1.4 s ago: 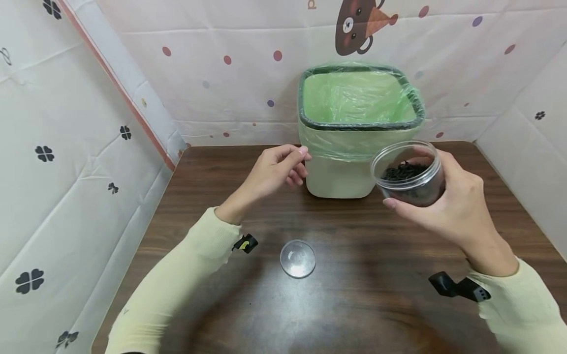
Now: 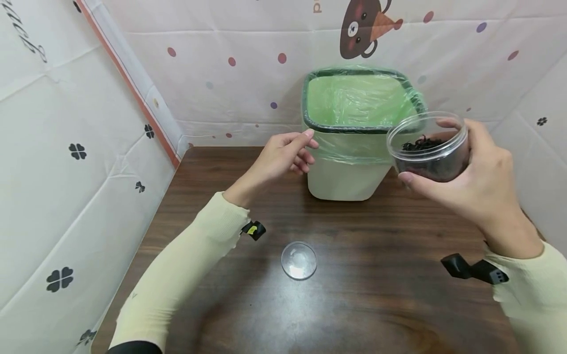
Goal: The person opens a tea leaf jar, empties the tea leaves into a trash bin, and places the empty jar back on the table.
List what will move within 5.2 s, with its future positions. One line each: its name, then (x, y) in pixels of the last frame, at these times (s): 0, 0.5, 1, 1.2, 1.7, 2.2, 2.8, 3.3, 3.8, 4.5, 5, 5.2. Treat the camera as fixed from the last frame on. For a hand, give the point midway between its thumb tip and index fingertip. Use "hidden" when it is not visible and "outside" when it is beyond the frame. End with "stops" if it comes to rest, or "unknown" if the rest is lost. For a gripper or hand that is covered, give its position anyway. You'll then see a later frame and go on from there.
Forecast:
clear plastic tea jar: (429, 148) (436, 136) (440, 127) (441, 119) (442, 109) (445, 100) (439, 96) (438, 94) (435, 97) (433, 97) (425, 93) (425, 94)
left hand: (317, 140) (316, 131) stops
right hand: (427, 150) (436, 138) (439, 129) (438, 122) (440, 113) (451, 103) (444, 100) (441, 97) (436, 99) (440, 94) (437, 86) (437, 87)

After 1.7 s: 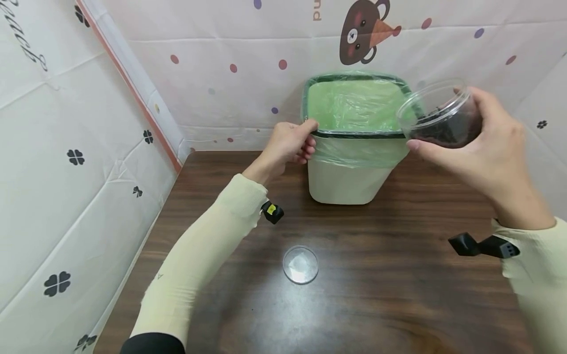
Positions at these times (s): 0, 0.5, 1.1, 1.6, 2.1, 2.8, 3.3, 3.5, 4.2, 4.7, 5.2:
clear plastic tea jar: (440, 116) (443, 107) (437, 103) (436, 101) (433, 104) (431, 104) (424, 100) stops
right hand: (438, 120) (449, 109) (442, 107) (439, 104) (434, 105) (438, 101) (435, 93) (435, 94) (432, 92) (433, 91) (436, 89)

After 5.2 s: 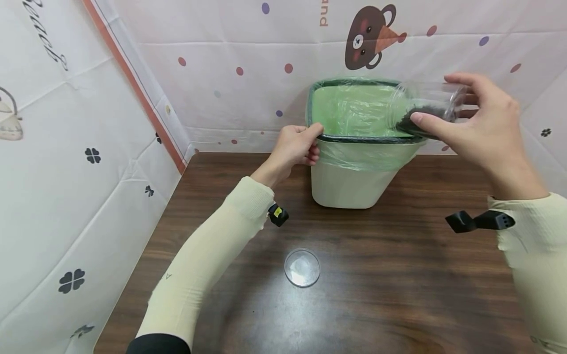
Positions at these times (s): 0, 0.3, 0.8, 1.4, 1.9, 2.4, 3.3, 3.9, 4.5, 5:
clear plastic tea jar: (426, 108) (425, 107) (423, 107) (425, 108) (424, 106) (424, 108) (421, 103) (419, 104) (414, 103) (407, 103)
right hand: (437, 96) (432, 94) (429, 92) (433, 92) (431, 90) (432, 91) (427, 85) (427, 84) (421, 84) (410, 85)

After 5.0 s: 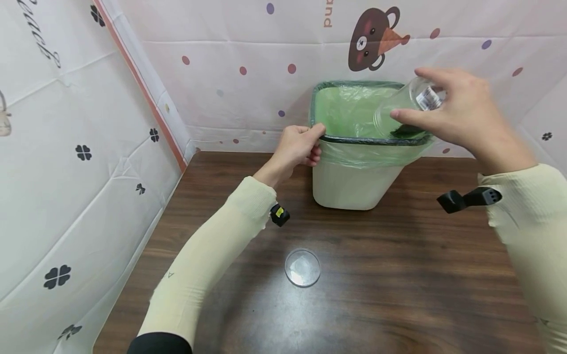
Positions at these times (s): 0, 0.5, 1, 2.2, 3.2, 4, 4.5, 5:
clear plastic tea jar: (409, 105) (410, 103) (405, 102) (422, 108) (434, 112) (437, 119) (438, 128) (437, 138)
right hand: (413, 87) (414, 83) (406, 81) (430, 90) (453, 97) (461, 108) (454, 119) (455, 128)

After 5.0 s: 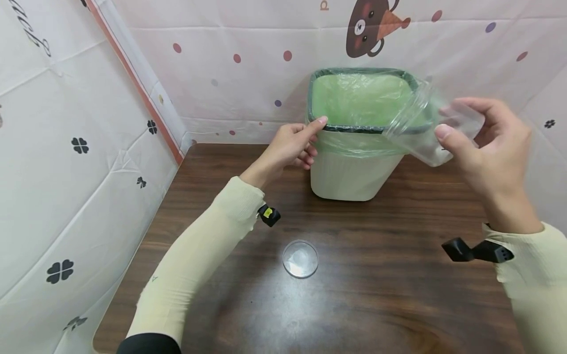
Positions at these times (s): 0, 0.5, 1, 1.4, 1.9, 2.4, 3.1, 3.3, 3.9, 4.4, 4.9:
clear plastic tea jar: (436, 127) (433, 135) (426, 145) (423, 155) (418, 163) (408, 174) (394, 186) (389, 191) (378, 203) (370, 214) (369, 218)
right hand: (455, 115) (455, 124) (448, 141) (442, 151) (436, 159) (420, 169) (407, 185) (404, 190) (389, 205) (379, 215) (378, 220)

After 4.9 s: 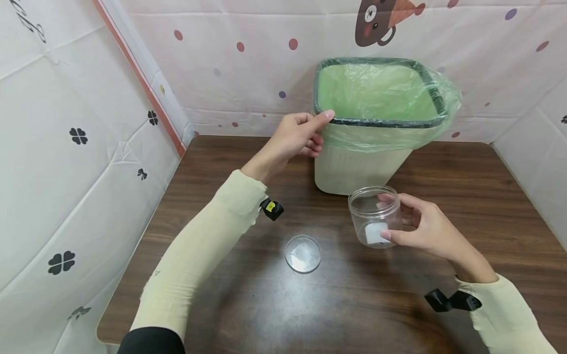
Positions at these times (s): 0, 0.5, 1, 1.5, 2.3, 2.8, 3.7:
clear plastic tea jar: (375, 216) (372, 221) (371, 224) (368, 229) (361, 240) (360, 243) (364, 249)
right hand: (385, 218) (381, 222) (380, 225) (376, 229) (371, 243) (369, 247) (371, 253)

